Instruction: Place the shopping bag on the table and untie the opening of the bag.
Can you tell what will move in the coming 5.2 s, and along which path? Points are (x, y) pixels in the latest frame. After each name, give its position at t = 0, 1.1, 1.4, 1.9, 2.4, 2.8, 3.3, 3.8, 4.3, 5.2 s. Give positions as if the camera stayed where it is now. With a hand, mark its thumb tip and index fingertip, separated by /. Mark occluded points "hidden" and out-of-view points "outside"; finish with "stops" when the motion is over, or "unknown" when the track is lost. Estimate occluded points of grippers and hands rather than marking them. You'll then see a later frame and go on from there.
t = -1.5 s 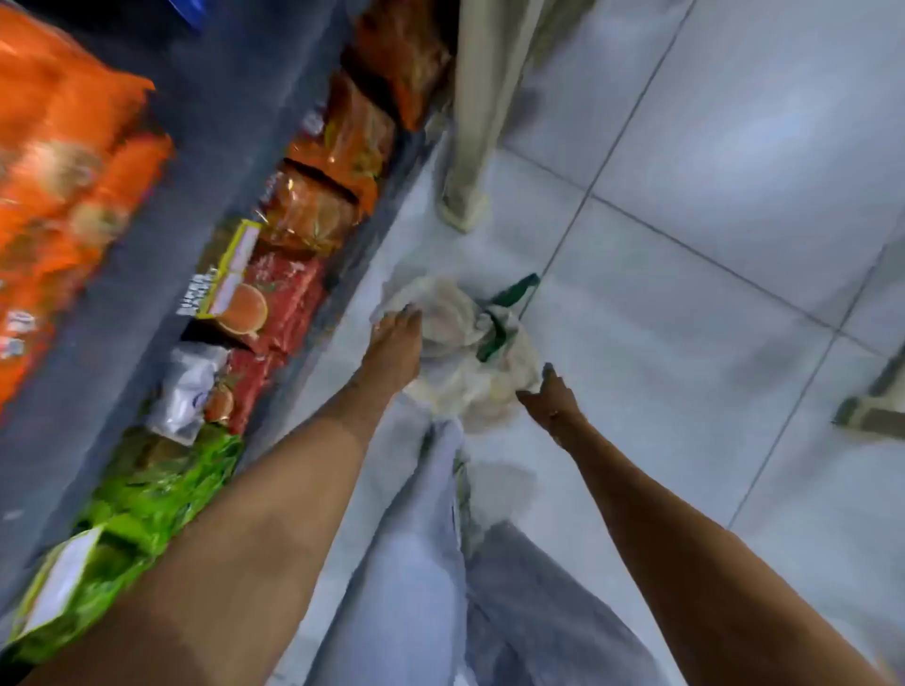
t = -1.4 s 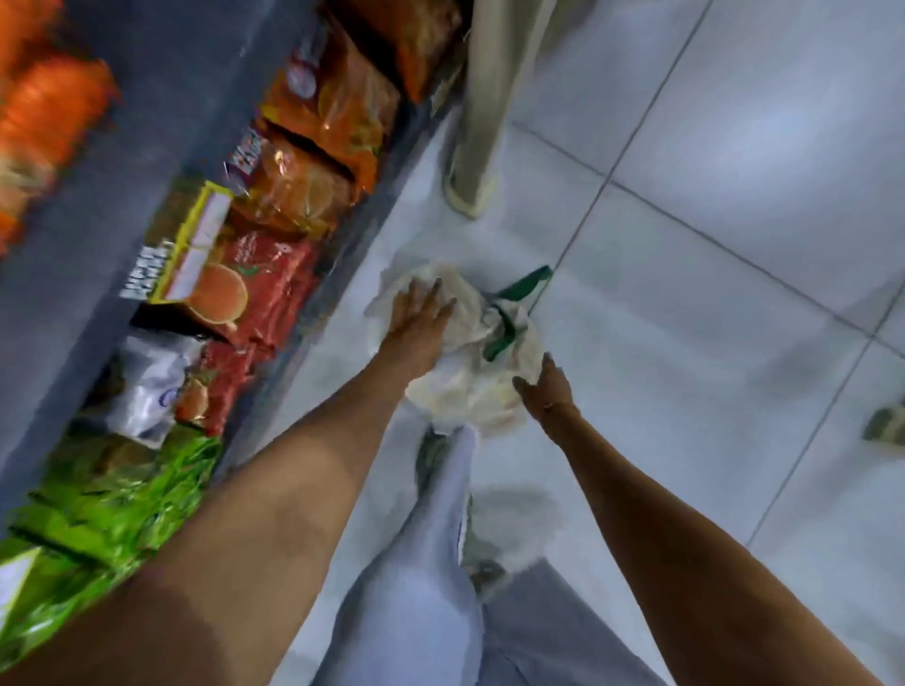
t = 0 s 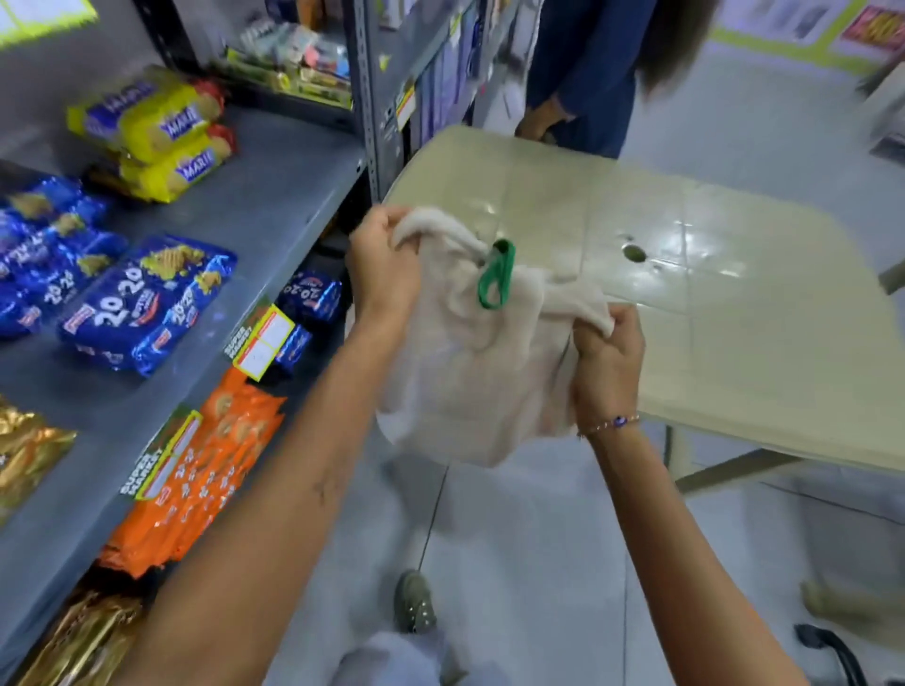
white cloth bag with green handles: (481, 347) (563, 210) (548, 239) (548, 235) (553, 236) (552, 239) (551, 242) (553, 240) (555, 239) (549, 244)
left hand: (412, 236)/(417, 220) (516, 163)/(521, 156) (495, 230)/(508, 223) (566, 188)/(586, 184) (557, 220)/(568, 215) (552, 210)/(563, 206) (555, 232)/(562, 218) (568, 223)/(560, 220) (550, 194)/(552, 198) (536, 204)/(550, 210)
right hand: (577, 319)/(590, 321) (629, 205)/(630, 196) (603, 246)/(607, 223) (577, 229)/(571, 227) (593, 223)/(590, 227) (564, 227)/(565, 220) (560, 233)/(567, 228) (573, 224)/(575, 228) (587, 222)/(591, 220) (617, 219)/(612, 213)

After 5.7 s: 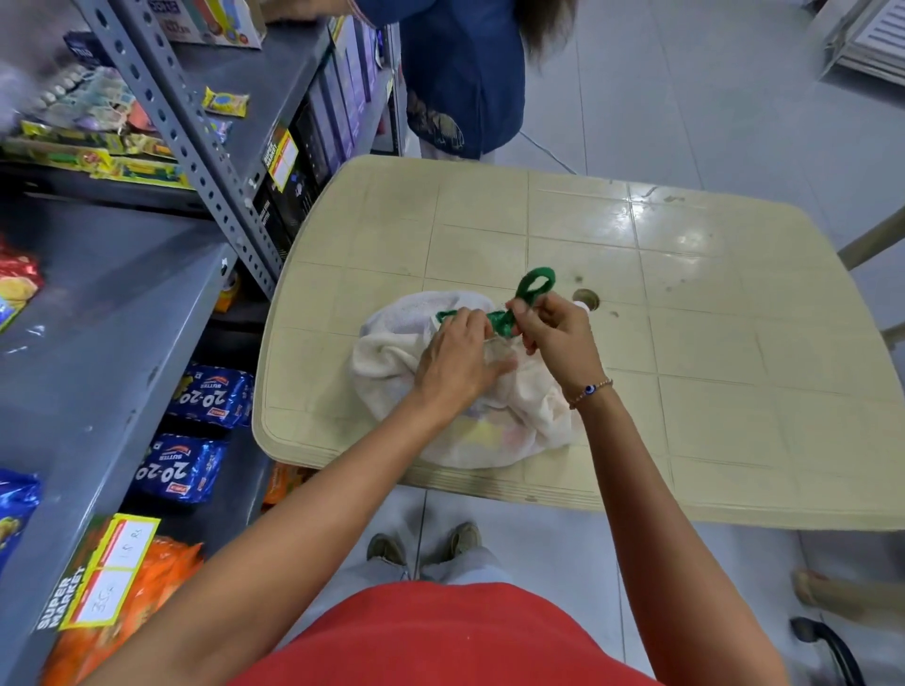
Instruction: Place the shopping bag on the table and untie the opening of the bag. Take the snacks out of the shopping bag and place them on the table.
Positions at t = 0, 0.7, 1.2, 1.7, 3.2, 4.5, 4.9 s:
white cloth bag with green handles: (464, 382) (469, 381) (485, 372) (485, 379) (482, 345) (467, 358) (467, 352)
left hand: (510, 354)/(487, 337) (483, 337)/(479, 333) (385, 305)/(375, 300) (475, 341)/(488, 333) (437, 382)/(447, 300) (398, 382)/(406, 296) (445, 307)/(437, 301)
right hand: (514, 308)/(513, 324) (514, 333)/(518, 323) (597, 314)/(596, 319) (505, 351)/(504, 348) (475, 358)/(472, 343) (515, 377)/(529, 326) (458, 376)/(490, 369)

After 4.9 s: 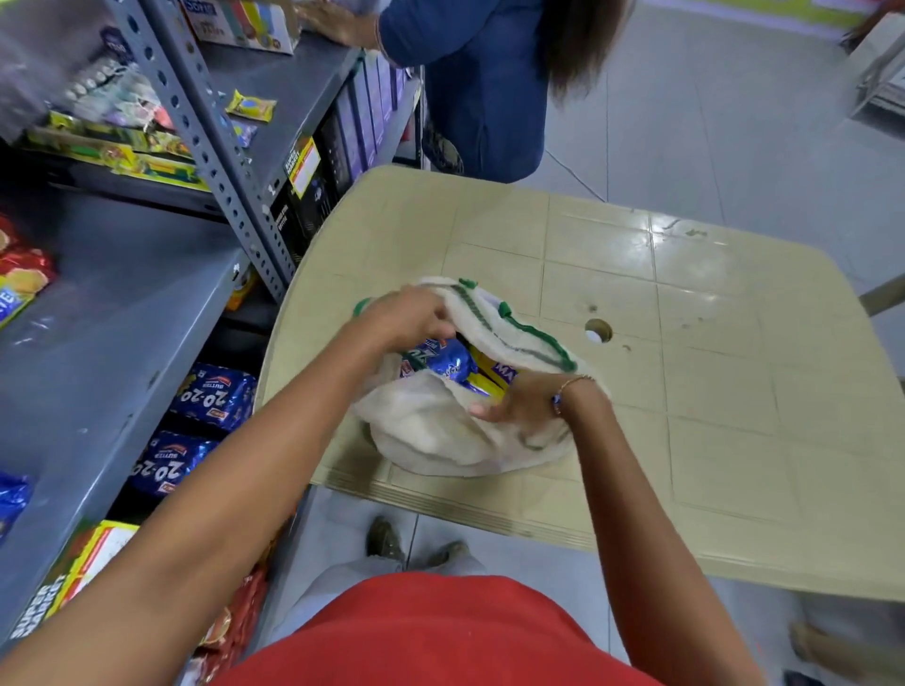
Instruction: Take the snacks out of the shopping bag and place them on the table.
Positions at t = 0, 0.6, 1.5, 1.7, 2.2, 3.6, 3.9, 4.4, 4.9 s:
white cloth bag with green handles: (474, 382) (482, 392) (473, 377) (475, 365) (486, 368) (483, 376) (483, 376) (479, 388) (470, 388)
left hand: (455, 334)/(447, 326) (406, 310)/(416, 288) (446, 371)/(429, 338) (436, 324)/(418, 292) (441, 315)/(428, 274) (462, 318)/(471, 320) (508, 455)/(508, 425) (486, 520)/(527, 485) (387, 421)/(392, 420)
right hand: (462, 408)/(495, 400) (503, 506)/(507, 502) (518, 276)/(559, 272) (505, 305)/(540, 280) (489, 335)/(475, 317) (518, 364)/(523, 358) (545, 392)/(550, 386) (586, 372)/(580, 382) (551, 399)/(558, 394)

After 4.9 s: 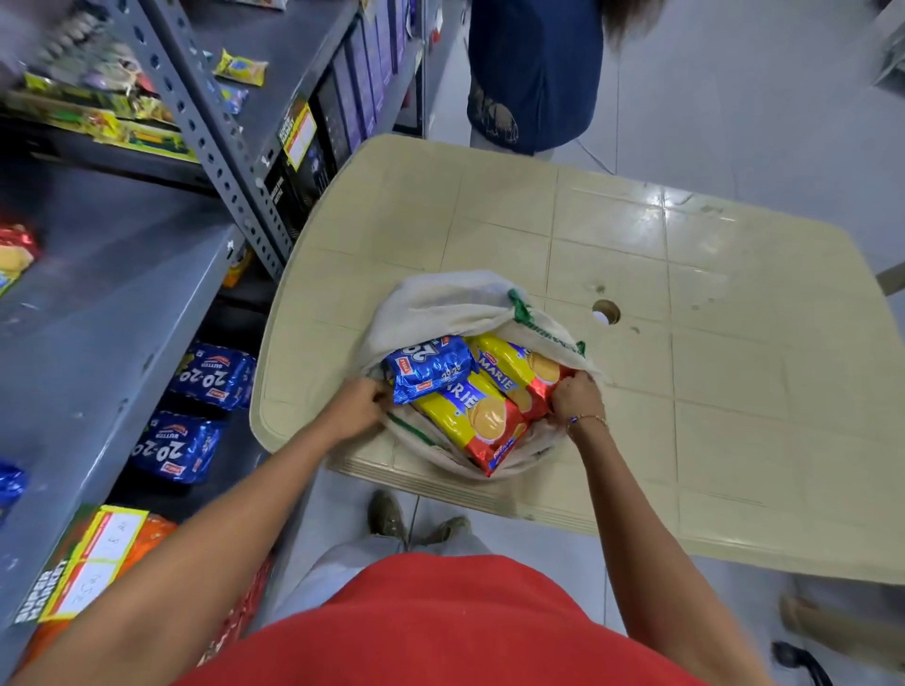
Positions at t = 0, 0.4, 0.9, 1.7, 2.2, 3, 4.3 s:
blue 20-20 biscuit pack: (428, 368) (419, 367) (447, 415) (685, 462) stops
yellow Marie biscuit pack: (474, 417) (474, 417) (474, 417) (474, 417) (474, 417) (459, 405) (835, 487)
left hand: (389, 405)/(394, 404) (404, 327)/(397, 332) (444, 406)/(469, 366) (641, 460)/(617, 432) (473, 349)/(476, 356) (469, 384)/(423, 365) (848, 491)/(778, 465)
right hand: (558, 384)/(564, 378) (431, 335)/(448, 348) (506, 375)/(506, 389) (714, 460)/(738, 487) (564, 408)/(567, 412) (495, 414)/(520, 431) (872, 479)/(881, 493)

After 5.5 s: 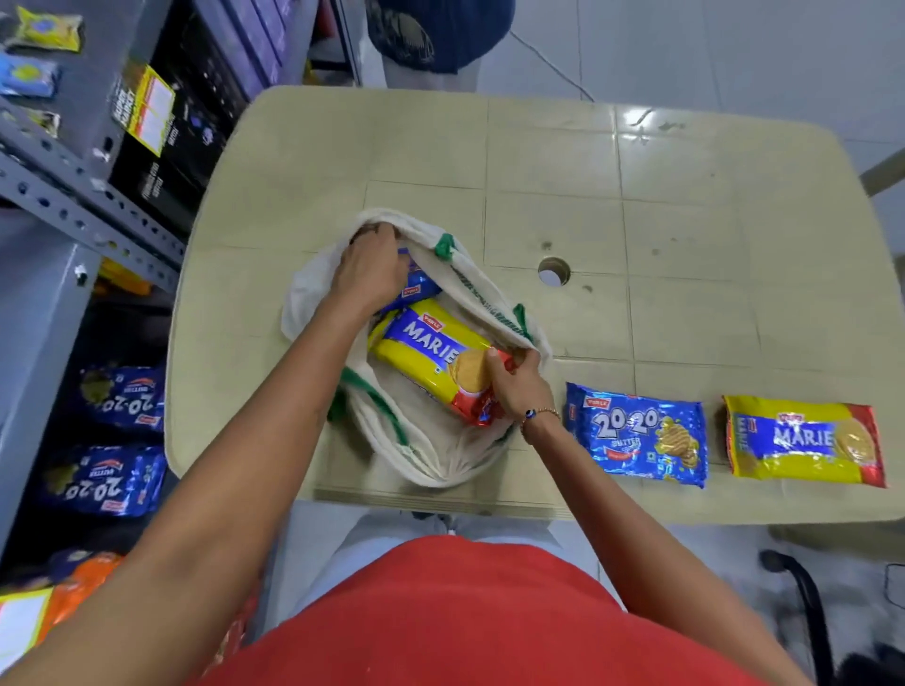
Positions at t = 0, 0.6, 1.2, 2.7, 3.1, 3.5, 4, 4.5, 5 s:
white cloth bag with green handles: (417, 351) (412, 356) (412, 356) (396, 356) (387, 350) stops
yellow Marie biscuit pack: (441, 359) (455, 372) (659, 331) (778, 339) stops
blue 20-20 biscuit pack: (410, 287) (410, 287) (410, 287) (384, 321) (372, 317) (373, 347) (430, 420) (628, 314) (643, 331)
left hand: (398, 254)/(388, 251) (419, 324)/(381, 332) (641, 299)/(597, 334) (328, 361)/(302, 347) (339, 299)/(335, 303) (350, 308)/(344, 306) (462, 322)/(465, 347) (557, 289)/(568, 309) (610, 320)/(587, 313)
right hand: (492, 350)/(520, 353) (475, 371)/(496, 375) (727, 331)/(723, 326) (436, 301)/(448, 298) (415, 291)/(434, 290) (428, 319)/(450, 341) (453, 334)/(441, 345) (672, 288)/(654, 300) (672, 324)/(677, 331)

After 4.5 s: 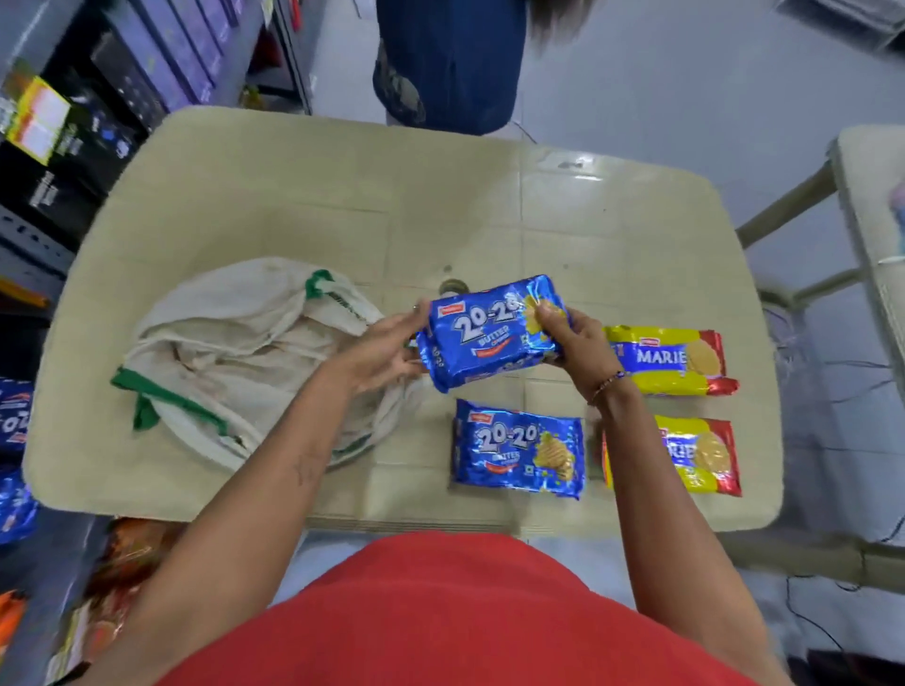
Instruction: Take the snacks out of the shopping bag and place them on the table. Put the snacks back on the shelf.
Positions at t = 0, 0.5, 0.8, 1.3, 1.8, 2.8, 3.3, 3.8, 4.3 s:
blue 20-20 biscuit pack: (519, 450) (519, 450) (519, 450) (527, 426) (533, 336) (420, 327) outside outside outside
blue 20-20 biscuit pack: (491, 331) (524, 349) (526, 350) (526, 350) (526, 374) (435, 372) outside outside outside
left hand: (428, 306)/(444, 326) (495, 338)/(478, 332) (477, 368)/(463, 369) (494, 405)/(486, 417) (503, 322)/(490, 340) (383, 326)/(393, 330) outside outside outside
right hand: (532, 308)/(525, 319) (553, 343)/(564, 351) (567, 384)/(580, 391) (552, 411)/(566, 408) (562, 324)/(572, 323) (457, 305)/(459, 323) outside outside outside

